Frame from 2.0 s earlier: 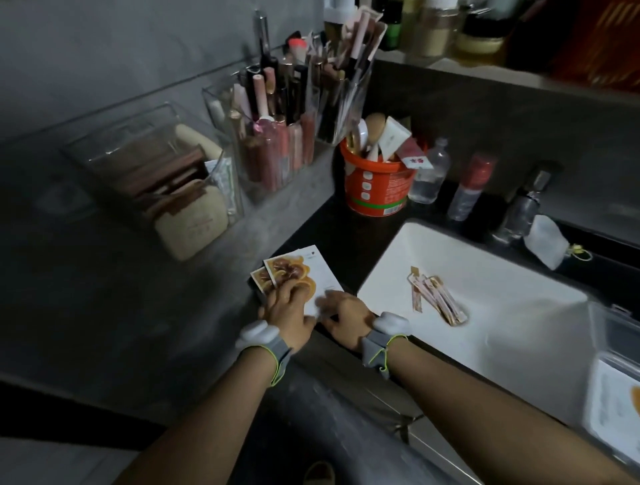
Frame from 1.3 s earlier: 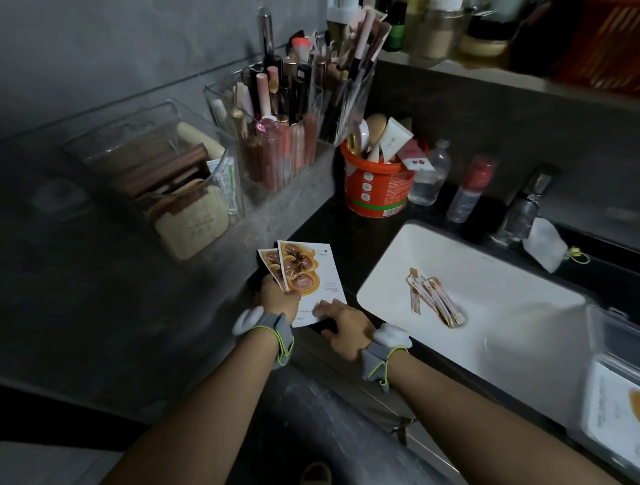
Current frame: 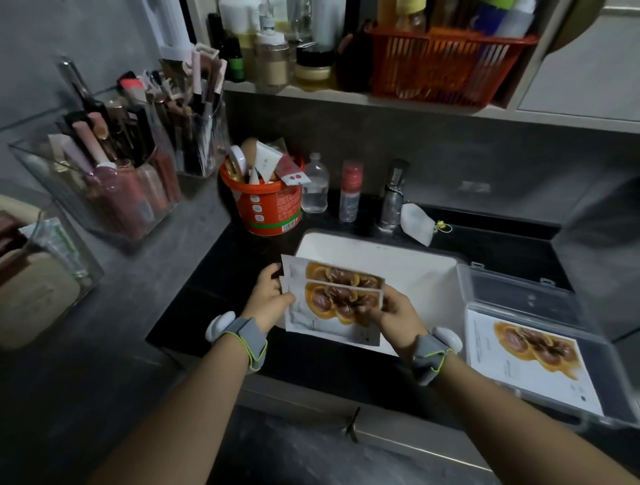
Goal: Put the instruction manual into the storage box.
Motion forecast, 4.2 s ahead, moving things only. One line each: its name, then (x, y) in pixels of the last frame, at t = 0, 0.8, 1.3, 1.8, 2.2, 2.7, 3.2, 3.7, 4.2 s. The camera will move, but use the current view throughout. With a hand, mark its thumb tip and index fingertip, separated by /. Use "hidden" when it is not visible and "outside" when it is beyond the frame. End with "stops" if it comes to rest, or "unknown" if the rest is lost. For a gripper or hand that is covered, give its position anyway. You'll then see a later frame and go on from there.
white instruction manuals with orange picture: (332, 302) (330, 327) (359, 308) (458, 314) (496, 337) (490, 347) (488, 347) (487, 346) (477, 344)
left hand: (292, 298)/(284, 266) (287, 318)/(292, 308) (320, 303)/(320, 277) (426, 308)/(437, 295) (472, 332)/(484, 315) (477, 335)/(484, 317) (512, 364)/(511, 335) (513, 365)/(501, 326) (492, 341)/(475, 304)
right hand: (362, 312)/(356, 294) (345, 349)/(337, 337) (390, 323)/(402, 306) (516, 337)/(519, 325) (574, 362)/(572, 349) (564, 374)/(558, 354) (541, 371)/(537, 346) (551, 366)/(566, 346) (531, 341)/(547, 324)

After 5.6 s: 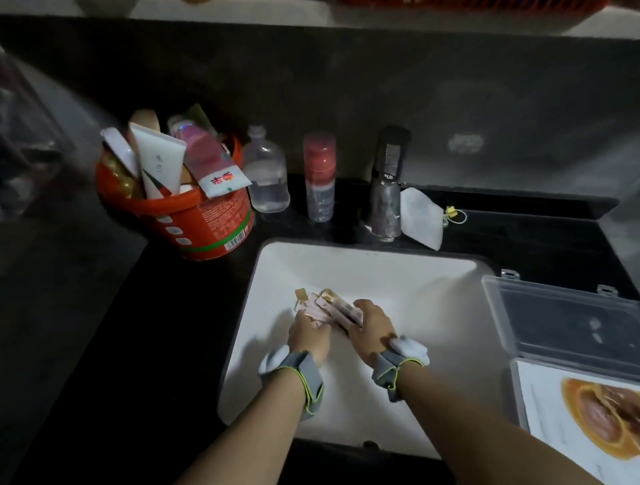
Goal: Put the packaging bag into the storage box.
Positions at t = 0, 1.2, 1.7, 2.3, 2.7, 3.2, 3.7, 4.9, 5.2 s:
bunch of pink stick sachets: (328, 309) (315, 308) (322, 308) (336, 319) (385, 349) (502, 338) (635, 372) (601, 357) (598, 355)
left hand: (319, 318)/(313, 312) (317, 309)/(316, 318) (332, 312)/(332, 314) (341, 330)/(347, 332) (398, 396)/(403, 395) (588, 369)/(585, 392) outside outside outside
right hand: (353, 323)/(355, 304) (322, 323)/(318, 324) (327, 326)/(321, 330) (346, 333)/(346, 341) (409, 354)/(411, 369) (561, 379)/(550, 382) outside outside outside

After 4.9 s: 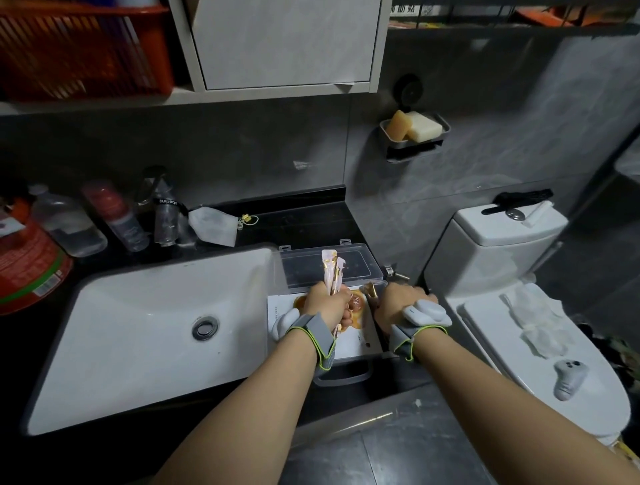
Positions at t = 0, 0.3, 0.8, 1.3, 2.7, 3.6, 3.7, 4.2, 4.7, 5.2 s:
bunch of pink stick sachets: (333, 280) (334, 280) (334, 279) (351, 286) (345, 288) (358, 291) (362, 291) (365, 299) (349, 295) (347, 293)
left hand: (344, 288)/(346, 291) (345, 290)/(347, 292) (346, 289)/(346, 291) (368, 289)/(366, 291) (359, 308)/(360, 299) (362, 300)/(370, 298) (366, 300)/(374, 297) (359, 295)/(372, 294) stops
right hand: (375, 297)/(386, 300) (381, 303)/(387, 302) (373, 295)/(380, 302) (378, 275)/(373, 276) (371, 300)/(382, 305) (385, 286)/(380, 286) (385, 285)/(378, 286) (382, 282)/(388, 299) (373, 303)/(381, 301) (371, 297)/(367, 290)

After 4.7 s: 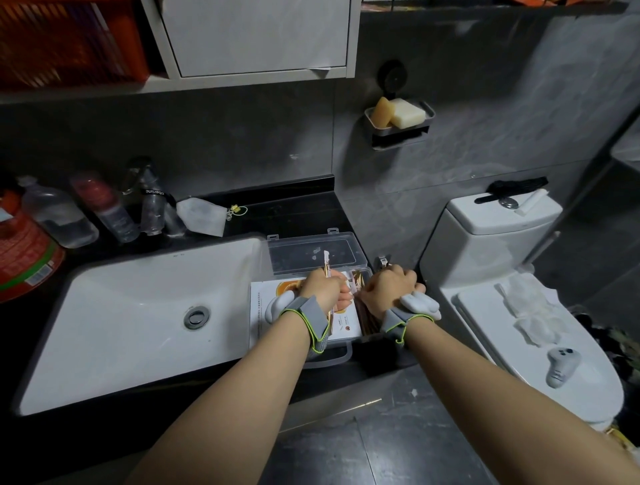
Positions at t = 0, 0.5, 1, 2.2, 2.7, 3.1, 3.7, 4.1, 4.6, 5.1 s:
bunch of pink stick sachets: (330, 280) (328, 278) (327, 273) (367, 283) (367, 305) (368, 303) (367, 309) (369, 312) (364, 304) (364, 304)
left hand: (338, 279)/(347, 280) (339, 281)/(349, 280) (339, 286)/(347, 281) (358, 270)/(344, 250) (353, 284)/(362, 256) (349, 282)/(359, 259) (341, 282)/(345, 262) (303, 282)/(285, 264) (311, 281)/(290, 259) (279, 265)/(253, 249)
right hand: (356, 289)/(365, 287) (353, 282)/(351, 276) (354, 278)/(364, 273) (359, 283)/(366, 264) (358, 289)/(366, 281) (359, 299)/(357, 277) (353, 301)/(351, 279) (353, 287)/(349, 271) (365, 277)/(357, 263) (365, 258)/(368, 247)

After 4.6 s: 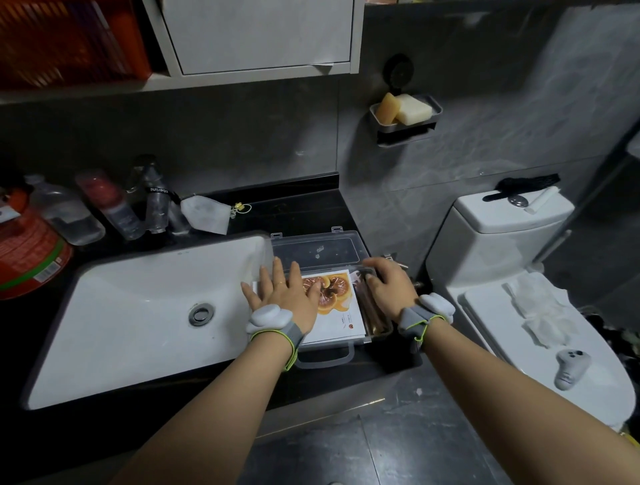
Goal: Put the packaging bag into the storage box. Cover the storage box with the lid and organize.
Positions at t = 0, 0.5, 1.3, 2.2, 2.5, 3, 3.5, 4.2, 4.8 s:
clear plastic storage box with hinged lid: (325, 308) (325, 308) (321, 299) (314, 319) (317, 318) (317, 316) (317, 314) (317, 314) (310, 276)
left hand: (313, 280)/(293, 258) (281, 264)/(256, 248) (269, 240)/(238, 192) (270, 338)/(276, 298) (280, 349)/(278, 309) (280, 348)/(273, 327) (277, 343)/(272, 325) (275, 341)/(272, 319) (263, 312)/(274, 283)
right hand: (368, 277)/(360, 263) (369, 258)/(372, 247) (367, 229)/(372, 194) (383, 324)/(366, 305) (375, 337)/(368, 322) (364, 344)/(367, 329) (361, 335)/(362, 308) (368, 330)/(364, 302) (356, 312)/(362, 291)

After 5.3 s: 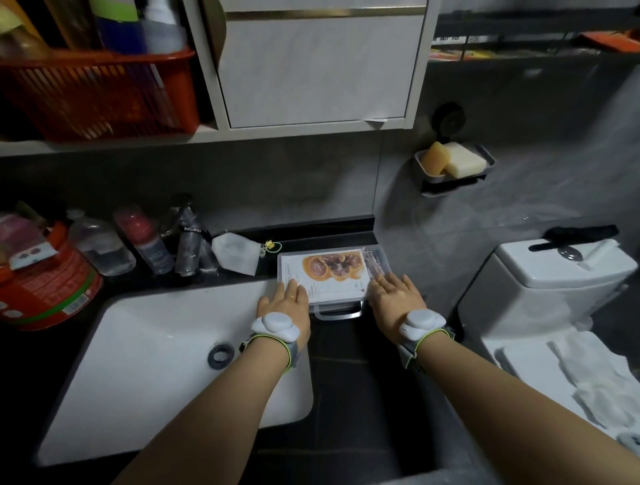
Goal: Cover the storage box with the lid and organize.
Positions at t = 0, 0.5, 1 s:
clear plastic storage box with hinged lid: (335, 277) (326, 245) (327, 245)
left hand: (296, 314)/(299, 281) (301, 277)/(295, 251) (312, 291)/(296, 250)
right hand: (374, 296)/(370, 277) (362, 262)/(359, 245) (362, 265)/(360, 244)

